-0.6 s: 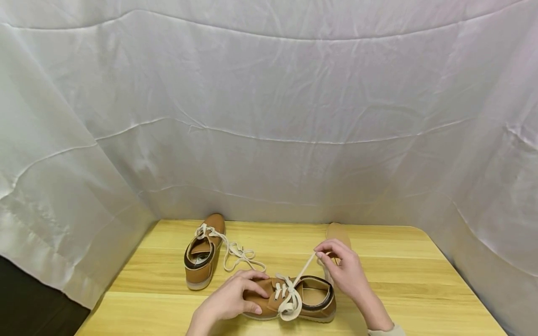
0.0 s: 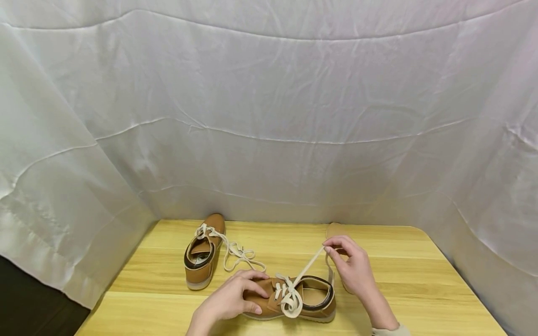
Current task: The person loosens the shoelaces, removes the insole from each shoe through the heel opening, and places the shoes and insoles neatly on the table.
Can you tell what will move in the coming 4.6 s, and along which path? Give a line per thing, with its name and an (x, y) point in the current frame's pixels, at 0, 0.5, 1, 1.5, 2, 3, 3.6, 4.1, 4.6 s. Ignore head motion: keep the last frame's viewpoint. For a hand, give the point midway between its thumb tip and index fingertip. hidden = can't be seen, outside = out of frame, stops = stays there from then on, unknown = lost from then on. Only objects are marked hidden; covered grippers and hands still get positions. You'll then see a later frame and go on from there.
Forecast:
cream flat shoelace: (293, 291) (295, 289) (296, 287) (298, 285) (301, 282) (307, 279) (309, 279) (307, 282) (296, 290)
right hand: (326, 247) (333, 244) (341, 240) (349, 238) (356, 236) (378, 232) (387, 230) (355, 235) (318, 259)

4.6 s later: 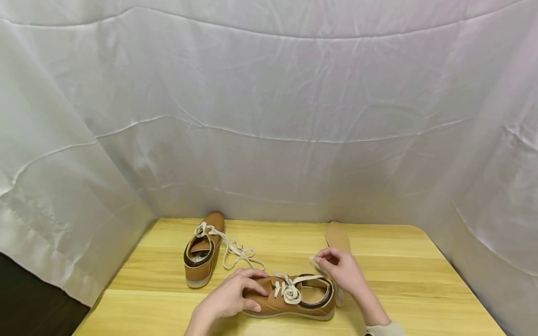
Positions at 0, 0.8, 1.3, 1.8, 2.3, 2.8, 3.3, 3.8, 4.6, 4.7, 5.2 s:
cream flat shoelace: (295, 288) (291, 291) (288, 291) (286, 292) (285, 292) (288, 290) (287, 290) (283, 291) (291, 291) stops
right hand: (318, 257) (298, 283) (289, 284) (290, 288) (289, 286) (294, 284) (293, 285) (281, 298) (296, 279) (299, 278) (293, 284)

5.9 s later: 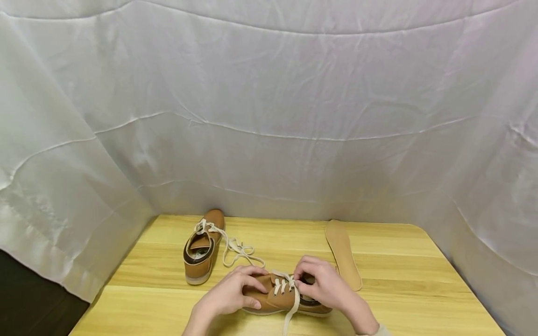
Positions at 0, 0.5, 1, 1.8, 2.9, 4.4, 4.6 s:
right hand: (297, 283) (295, 277) (295, 274) (296, 268) (292, 283) stops

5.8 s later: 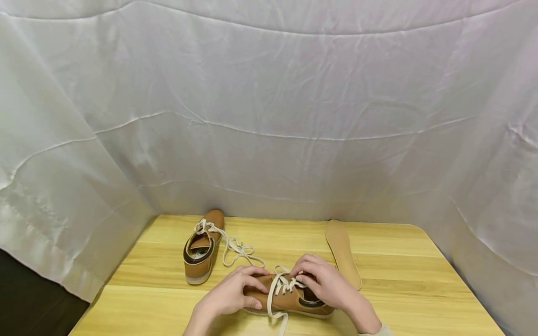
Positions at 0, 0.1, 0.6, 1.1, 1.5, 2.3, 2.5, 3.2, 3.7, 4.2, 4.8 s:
right hand: (295, 277) (294, 280) (295, 281) (297, 274) (293, 278) (297, 273) (299, 270) (297, 278) (298, 276) (308, 265) (301, 276)

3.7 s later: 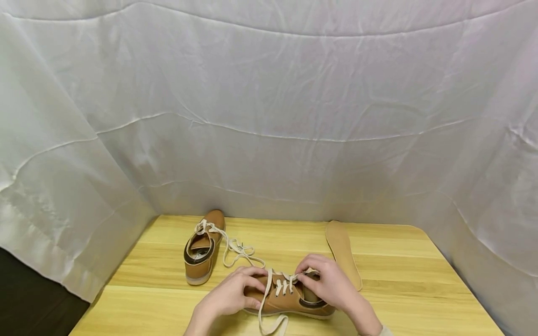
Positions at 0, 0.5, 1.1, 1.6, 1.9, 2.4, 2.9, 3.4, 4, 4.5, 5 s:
right hand: (298, 276) (308, 266) (301, 276) (301, 277) (306, 272) (320, 267) (317, 266) (306, 277) (309, 272) (325, 262) (323, 266)

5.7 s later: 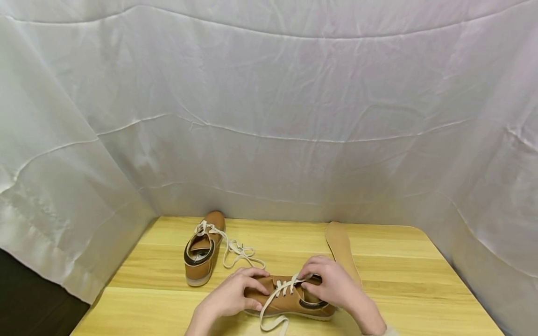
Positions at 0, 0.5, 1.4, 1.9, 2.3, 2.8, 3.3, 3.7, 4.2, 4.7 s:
right hand: (302, 282) (307, 274) (331, 270) (314, 273) (300, 285) (308, 275) (327, 265) (327, 275) (318, 269) (300, 284)

